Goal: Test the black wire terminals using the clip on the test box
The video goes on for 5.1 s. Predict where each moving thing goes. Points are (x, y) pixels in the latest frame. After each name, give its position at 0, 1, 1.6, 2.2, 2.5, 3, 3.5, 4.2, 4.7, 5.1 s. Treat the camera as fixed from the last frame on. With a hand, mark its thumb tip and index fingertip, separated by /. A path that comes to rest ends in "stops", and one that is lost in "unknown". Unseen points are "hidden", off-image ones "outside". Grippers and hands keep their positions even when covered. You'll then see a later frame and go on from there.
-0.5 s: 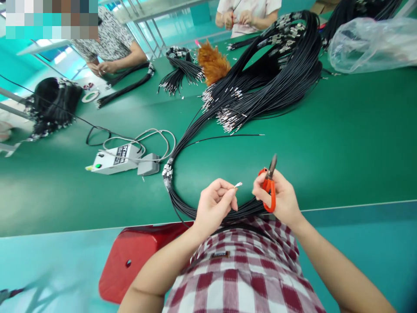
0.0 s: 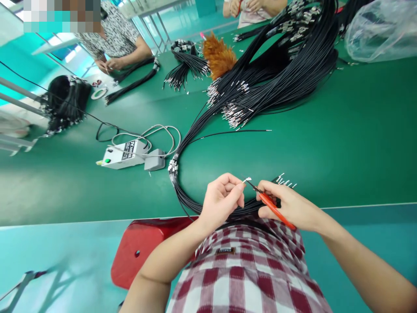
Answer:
orange-handled scissors: (268, 202) (265, 203) (261, 199) (274, 180) (273, 179) (267, 179) (294, 146) (274, 175) (276, 180) (274, 188)
black wire with terminal: (242, 183) (241, 186) (236, 181) (243, 186) (245, 187) (250, 211) (243, 191) stops
small white terminal sleeve: (248, 179) (249, 181) (243, 176) (251, 182) (253, 183) (251, 186) (247, 177) (243, 166) stops
left hand: (248, 181)/(242, 189) (246, 186)/(242, 193) (243, 178)/(237, 185) (249, 188)/(246, 192) (248, 191)/(250, 191) (254, 207)/(253, 218) (247, 190)/(241, 194) (251, 194)/(245, 193) (247, 193)/(247, 194) (247, 190)/(244, 186)
right hand: (256, 211)/(266, 204) (248, 207)/(266, 204) (249, 208)/(265, 204) (249, 184)/(259, 180) (249, 181)/(259, 179) (248, 185)/(259, 181) (282, 144)/(281, 144) (254, 184)/(256, 175) (252, 188)/(261, 180) (250, 189)/(260, 185)

